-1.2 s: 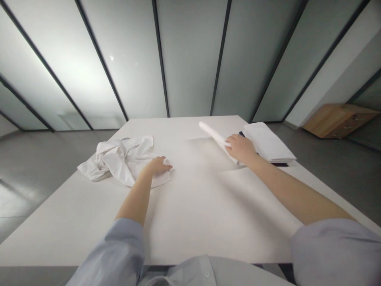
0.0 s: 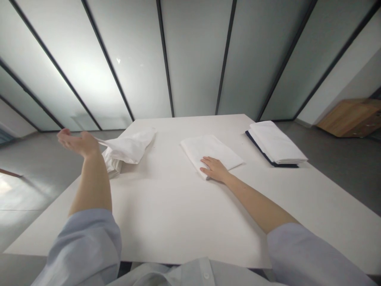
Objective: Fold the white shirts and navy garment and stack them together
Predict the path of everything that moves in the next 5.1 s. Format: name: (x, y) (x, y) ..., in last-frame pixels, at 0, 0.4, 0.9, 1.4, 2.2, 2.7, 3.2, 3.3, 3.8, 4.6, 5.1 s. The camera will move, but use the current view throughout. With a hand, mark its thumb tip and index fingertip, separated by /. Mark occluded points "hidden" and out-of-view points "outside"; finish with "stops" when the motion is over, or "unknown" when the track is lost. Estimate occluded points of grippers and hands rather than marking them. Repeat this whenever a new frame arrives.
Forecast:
white shirt (first): (126, 149) (122, 156) (118, 160) stops
white shirt (second): (210, 155) (210, 155) (210, 154) (202, 152) (189, 154) (199, 159) (201, 160) (201, 159) (202, 160) (206, 167) (203, 174)
left hand: (89, 136)/(77, 129) (143, 160)/(140, 158) (206, 173)/(202, 158) (190, 165)/(191, 159) (169, 151)/(156, 146) (193, 167)/(182, 154) (192, 165)/(181, 149) (193, 166)/(186, 146) (191, 164)/(196, 159) (177, 149)/(173, 147) (201, 171)/(197, 151)
right hand: (201, 168)/(200, 160) (201, 168)/(200, 160) (205, 158)/(202, 157) (233, 151)/(230, 153) (211, 163)/(211, 158) (232, 153)/(233, 149) (227, 153)/(223, 151) (211, 162)/(206, 163) (217, 154)/(211, 154) (227, 153)/(231, 150) (198, 152)/(192, 157)

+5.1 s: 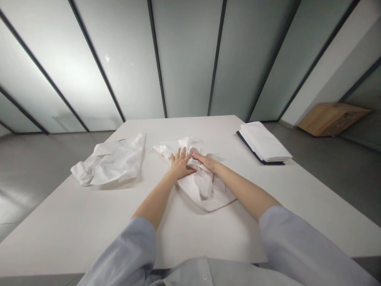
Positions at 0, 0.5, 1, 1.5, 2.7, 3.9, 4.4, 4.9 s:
white shirt (second): (198, 175) (202, 168) (144, 119) (114, 157) stops
white shirt (third): (265, 141) (265, 141) (265, 141) (265, 141) (262, 140) (194, 153) (195, 156) (189, 164)
left hand: (195, 171)/(192, 152) (192, 165)/(188, 163) (125, 123)/(117, 107) (126, 160)/(111, 151) (181, 165)/(180, 159) (190, 169)/(180, 157) (181, 159)/(185, 158) (164, 152)/(153, 145)
right hand: (192, 153)/(186, 158) (241, 149)/(238, 152) (231, 154)/(230, 157) (228, 156)/(227, 158) (272, 149)/(285, 149) (226, 149)/(223, 153) (220, 152)/(218, 155) (206, 162)/(206, 156)

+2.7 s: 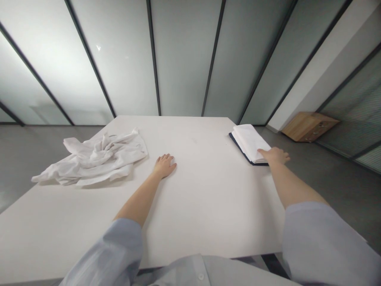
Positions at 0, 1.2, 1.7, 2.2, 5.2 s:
white shirt (third): (252, 142) (188, 153) (189, 155) (183, 163) (192, 170)
left hand: (175, 164)/(174, 158) (183, 169)/(173, 156) (175, 158)/(179, 158) (158, 151)/(146, 143) (185, 174)/(185, 165)
right hand: (260, 151)/(271, 151) (219, 149)/(216, 153) (213, 152)/(211, 155) (199, 162)/(199, 156) unknown

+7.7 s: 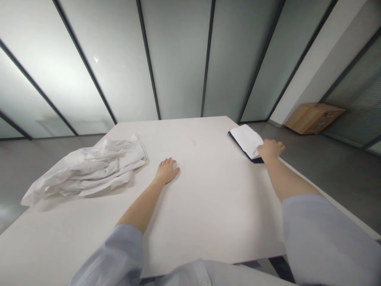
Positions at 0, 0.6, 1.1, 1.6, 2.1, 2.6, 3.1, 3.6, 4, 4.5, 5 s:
white shirt (fourth): (248, 140) (184, 154) (185, 156) (189, 157) (183, 155) (182, 157) (184, 155) (185, 155) (185, 156) (183, 158) (192, 156)
left hand: (178, 169)/(175, 162) (182, 171)/(177, 157) (184, 172)/(181, 167) (186, 175)/(180, 164) (188, 172)/(182, 156) (172, 161)/(174, 163) (155, 158)/(149, 152) (174, 167)/(173, 162) (174, 167)/(172, 159) (180, 173)/(183, 168) (169, 163)/(168, 165)
right hand: (261, 146)/(264, 144) (186, 174)/(183, 165) (195, 169)/(192, 166) (216, 150)/(211, 151) (194, 162)/(196, 165) (194, 164)/(191, 163) (210, 157)/(212, 156) (212, 159)/(213, 157) (208, 154)/(205, 152) (193, 161)/(188, 160) (204, 156)/(208, 154)

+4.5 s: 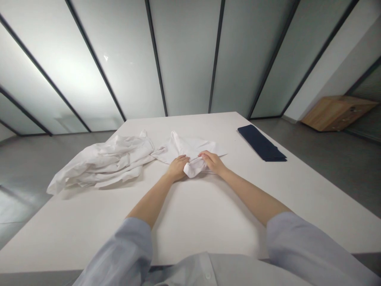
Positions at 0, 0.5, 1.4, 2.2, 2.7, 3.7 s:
white shirt (fourth): (190, 154) (200, 152) (195, 166) (118, 126) (105, 162) (104, 161)
left hand: (187, 169)/(191, 165) (177, 159)/(176, 161) (193, 174)/(195, 159) (119, 141)/(115, 134) (122, 144)/(107, 133) (177, 166)/(178, 162)
right hand: (201, 157)/(196, 156) (212, 153)/(217, 151) (198, 161)/(196, 167) (221, 147)/(219, 153) (219, 149)/(218, 155) (255, 150)/(261, 146)

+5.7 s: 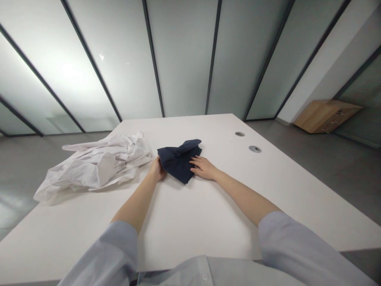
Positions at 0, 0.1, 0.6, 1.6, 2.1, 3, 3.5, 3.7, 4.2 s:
navy garment: (180, 160) (178, 159) (180, 157) (182, 160) (175, 157) (193, 159) (192, 161) (192, 162) (192, 158)
left hand: (162, 154)/(168, 155) (157, 153)/(160, 153) (176, 165)/(178, 162) unknown
right hand: (191, 169)/(188, 163) (190, 168)/(188, 162) (197, 163)/(195, 162) (195, 168)/(191, 162) (197, 162)/(196, 160) (213, 157)/(212, 155) (209, 150)/(209, 148) (207, 147)/(208, 147) (196, 139)/(194, 141)

